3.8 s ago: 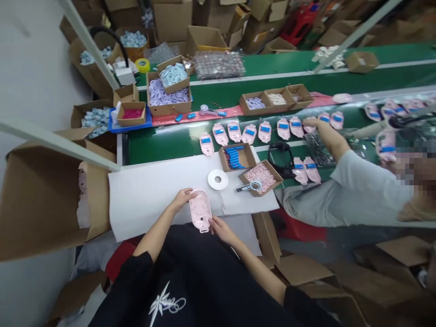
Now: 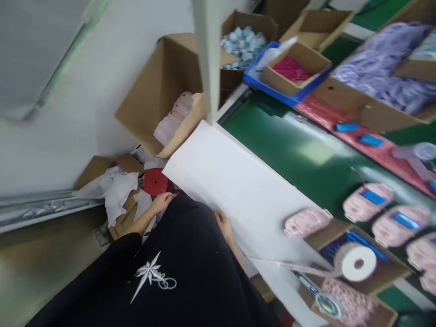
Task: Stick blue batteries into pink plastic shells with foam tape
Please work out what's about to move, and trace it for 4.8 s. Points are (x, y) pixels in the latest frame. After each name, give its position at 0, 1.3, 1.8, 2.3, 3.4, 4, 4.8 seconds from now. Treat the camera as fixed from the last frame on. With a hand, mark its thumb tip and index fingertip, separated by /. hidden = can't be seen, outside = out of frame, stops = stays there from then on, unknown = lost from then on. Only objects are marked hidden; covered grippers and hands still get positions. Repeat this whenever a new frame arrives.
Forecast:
pink plastic shell: hidden (195, 98) (194, 101) (152, 106) (279, 218) (291, 200) (299, 199)
pink plastic shell: hidden (190, 110) (186, 111) (161, 95) (204, 172) (236, 178) (232, 177)
pink plastic shell: hidden (186, 119) (186, 122) hidden hidden (236, 174) (254, 191)
right hand: (217, 212)/(213, 212) (199, 113)/(201, 112) (196, 104)/(201, 102) (161, 103)/(164, 110) (284, 234)/(276, 232) (310, 208)/(307, 198) (244, 207)/(252, 199)

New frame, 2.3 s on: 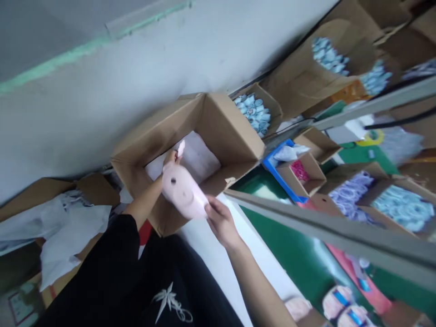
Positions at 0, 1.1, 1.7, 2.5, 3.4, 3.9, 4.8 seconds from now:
pink plastic shell: (184, 191) (281, 315) (285, 288) (294, 293) (294, 293) (294, 289) (288, 289)
pink plastic shell: (181, 150) (241, 299) (261, 288) (240, 259) (259, 254) (262, 251) (265, 257)
pink plastic shell: hidden hidden (259, 280) (256, 276) (275, 275) (271, 270) (273, 272)
left hand: (179, 157)/(178, 156) (228, 308)/(223, 305) (245, 289)/(242, 292) (225, 283)/(223, 285) (245, 273)/(256, 264) (256, 277)/(261, 268) (245, 262)/(247, 244)
right hand: (205, 202)/(200, 200) outside/(274, 326) (301, 301)/(297, 286) (248, 296)/(253, 283) (264, 298)/(265, 285) (275, 297)/(275, 285) (268, 309)/(272, 298)

